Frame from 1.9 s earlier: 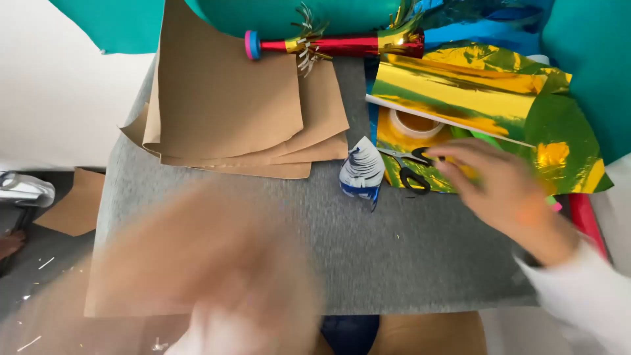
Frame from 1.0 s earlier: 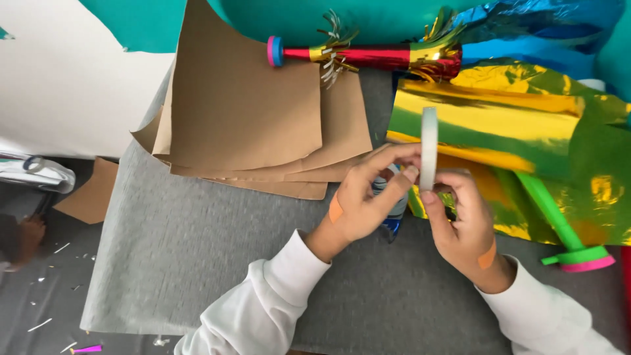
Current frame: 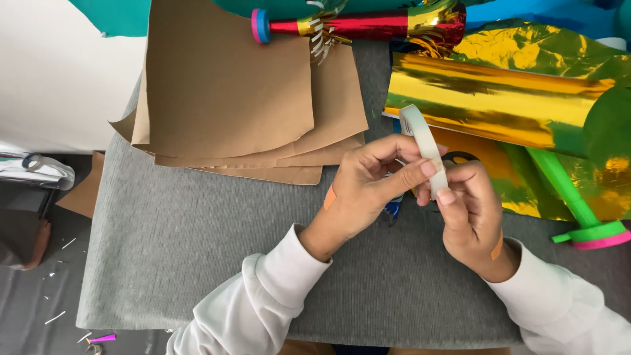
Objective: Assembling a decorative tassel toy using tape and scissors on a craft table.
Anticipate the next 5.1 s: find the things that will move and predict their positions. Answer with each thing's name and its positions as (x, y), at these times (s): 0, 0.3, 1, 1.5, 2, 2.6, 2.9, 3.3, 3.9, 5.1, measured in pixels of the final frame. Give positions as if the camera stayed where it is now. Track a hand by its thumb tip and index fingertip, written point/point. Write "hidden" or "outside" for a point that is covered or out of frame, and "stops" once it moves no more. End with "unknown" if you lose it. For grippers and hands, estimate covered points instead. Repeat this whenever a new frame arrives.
roll of clear tape: (424, 151) (430, 156) (435, 160) (439, 155) (433, 158) (404, 185) (382, 192) (377, 173) (372, 152) (362, 150)
black-handled scissors: (455, 164) (455, 164) (455, 164) (455, 164) (455, 164) (455, 164) (455, 164) (430, 175) (486, 121) (417, 199)
curled gold foil sheet with white backing: (491, 102) (491, 102) (491, 102) (491, 102) (491, 102) (491, 102) (491, 102) (474, 114) (477, 127) (477, 127)
left hand: (430, 170)/(437, 165) (438, 177)/(441, 177) (444, 184)/(439, 184) (452, 198)/(460, 179) (442, 190)/(450, 180) (402, 151)/(404, 149) (386, 146)/(387, 144) (381, 138)/(384, 135) (372, 125)/(374, 122) (405, 164)/(415, 159)
right hand: (445, 192)/(439, 192) (452, 193)/(451, 197) (458, 193)/(450, 207) (472, 194)/(441, 189) (458, 188)/(428, 187) (447, 207)/(412, 186) (451, 161)/(435, 170) (445, 189)/(443, 153) (499, 166)/(487, 125) (417, 223)/(394, 189)

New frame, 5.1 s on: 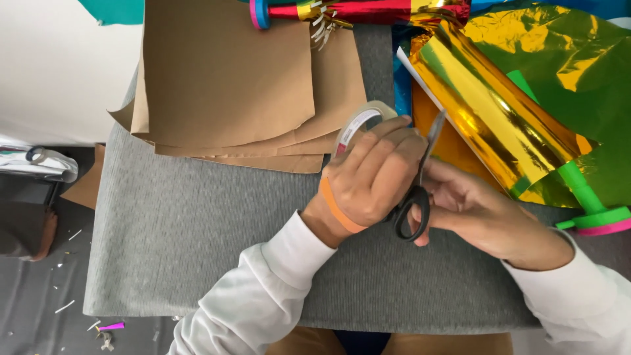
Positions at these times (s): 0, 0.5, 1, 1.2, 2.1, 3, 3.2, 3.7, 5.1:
roll of clear tape: (363, 133) (375, 135) (379, 143) (391, 158) (375, 149) (403, 169) (422, 175) (483, 212) hidden
black-handled scissors: (419, 182) (498, 125) (427, 175) (426, 186) (445, 147) (445, 147) (445, 147) (445, 147) hidden
blue foil fringe strip: (386, 182) (386, 182) (386, 182) (386, 182) (386, 182) (386, 182) (386, 182) (386, 182) (452, 185)
curled gold foil sheet with white backing: (493, 110) (493, 110) (493, 110) (493, 110) (493, 87) (494, 93) stops
small piece of clear tape: hidden hidden hidden hidden hidden hidden (467, 81) hidden (455, 52)
left hand: (407, 147)/(418, 142) (373, 106)/(375, 103) (395, 118)/(399, 119) (411, 137)/(419, 135) (380, 127)/(375, 93) (377, 135)/(390, 104) (372, 124)/(390, 91) (380, 219)/(367, 200) (287, 24)/(290, 47)
right hand: (419, 209)/(396, 175) (464, 161)/(469, 104) (427, 194)/(419, 142) (433, 193)/(425, 155) (469, 146)/(448, 132) (469, 147)/(487, 78) (450, 162)/(474, 86) (460, 242)/(472, 208) (427, 121)/(459, 58)

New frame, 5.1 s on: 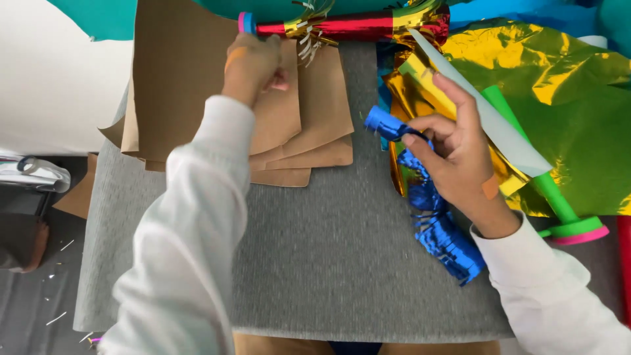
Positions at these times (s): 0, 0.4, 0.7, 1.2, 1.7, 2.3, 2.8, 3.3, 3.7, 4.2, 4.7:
blue foil fringe strip: (426, 200) (431, 201) (437, 199) (460, 178) (416, 198) (420, 182) (411, 182) (407, 182) (405, 170) (408, 205) (410, 206)
red party horn with gold tassels: (349, 26) (352, 24) (358, 9) (362, 52) (371, 129) (419, 104) (420, 106) (423, 106) (386, 90) (420, 141) (422, 144)
small piece of clear tape: (428, 73) (425, 88) (435, 91) (436, 48) (449, 65) hidden hidden hidden (527, 131) hidden hidden
left hand: (272, 41)/(276, 62) (272, 14)/(265, 30) outside unknown
right hand: (404, 138)/(433, 79) (405, 142)/(436, 92) (417, 141)/(444, 93) (430, 160)/(446, 60) (391, 173)/(444, 76) (415, 146)/(482, 81) (410, 145)/(484, 89) (413, 149)/(487, 95) (528, 177)/(538, 144) (428, 168)/(425, 157) (415, 160)/(409, 155)

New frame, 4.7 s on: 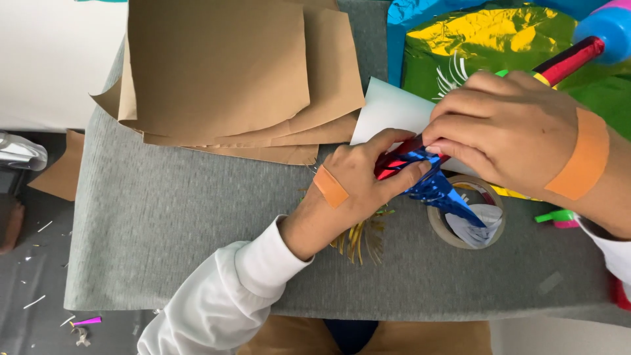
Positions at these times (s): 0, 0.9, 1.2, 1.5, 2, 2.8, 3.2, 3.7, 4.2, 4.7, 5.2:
blue foil fringe strip: (438, 189) (437, 190) (438, 191) (437, 189) (443, 195) (438, 179) (435, 176) (421, 130) (404, 158) (415, 170) (405, 173)
red party horn with gold tassels: (454, 125) (457, 130) (458, 129) (457, 126) (478, 144) (468, 113) (463, 111) (416, 69) (416, 102) (414, 111) (408, 113)
left hand: (423, 168)/(416, 136) (427, 172)/(418, 144) (431, 169)/(415, 149) (418, 164)/(415, 143) (429, 176)/(425, 150) (420, 154)/(414, 138) (418, 151)/(411, 141) (386, 111)/(395, 106) (397, 121)/(402, 130) (408, 137)/(415, 115) (411, 135)/(399, 111)
right hand: (438, 144)/(431, 139) (436, 153)/(430, 146) (434, 149)/(433, 144) (430, 149)/(422, 143) (432, 136)/(406, 111) (456, 153)/(440, 148) (455, 158)/(438, 145) (433, 136)/(443, 118) (416, 146)/(429, 148) (434, 141)/(437, 144) (423, 147)/(430, 146)

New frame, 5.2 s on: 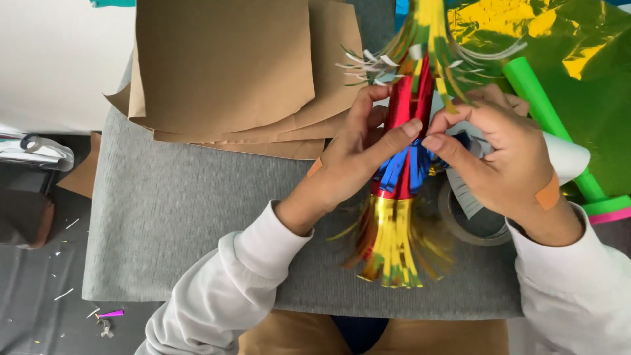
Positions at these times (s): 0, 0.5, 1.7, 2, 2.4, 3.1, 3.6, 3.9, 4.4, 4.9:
left hand: (411, 126)/(401, 102) (415, 137)/(408, 92) (412, 143)/(408, 106) (413, 141)/(416, 96) (414, 137)/(425, 95) (416, 151)/(419, 94) (413, 145)/(426, 104) (407, 132)/(412, 99) (407, 130)/(403, 87) (408, 133)/(403, 86)
right hand: (426, 139)/(435, 137) (432, 136)/(441, 138) (432, 146)/(456, 127) (430, 150)/(458, 107) (433, 147)/(460, 122) (432, 145)/(456, 116) (433, 146)/(454, 124) (427, 144)/(438, 124) (420, 151)/(424, 151) (422, 147)/(428, 154)

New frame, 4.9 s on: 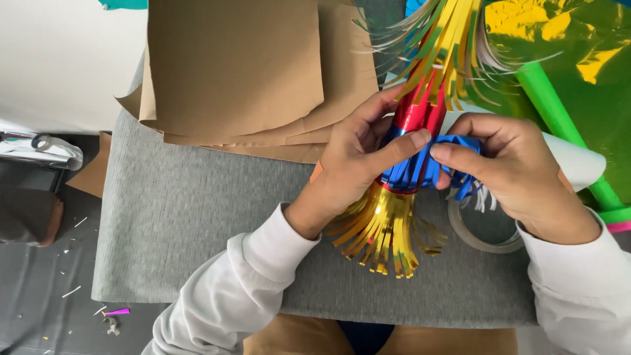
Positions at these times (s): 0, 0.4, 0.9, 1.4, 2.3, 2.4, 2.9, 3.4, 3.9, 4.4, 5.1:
blue foil fringe strip: (424, 165) (416, 164) (412, 155) (417, 165) (424, 173) (424, 175) (417, 170) (414, 169) (414, 171) (415, 160) (419, 166)
red party horn with gold tassels: (421, 106) (421, 107) (409, 98) (417, 103) (424, 109) (421, 112) (421, 106) (419, 104) (422, 106) (424, 94) (423, 101)
left hand: (421, 138)/(416, 89) (429, 149)/(427, 111) (418, 132)/(414, 104) (423, 142)/(431, 103) (424, 148)/(432, 107) (424, 151)/(432, 113) (427, 149)/(428, 109) (428, 150)/(426, 100) (427, 146)/(432, 109) (431, 135)/(427, 105) (430, 139)/(429, 108)
right hand: (434, 151)/(440, 158) (427, 154)/(441, 156) (443, 147)/(450, 143) (437, 144)/(445, 148) (440, 147)/(455, 154) (435, 148)/(451, 154) (437, 143)/(444, 148) (434, 143)/(439, 146) (433, 141)/(442, 143) (440, 131)/(447, 133) (433, 141)/(441, 148)

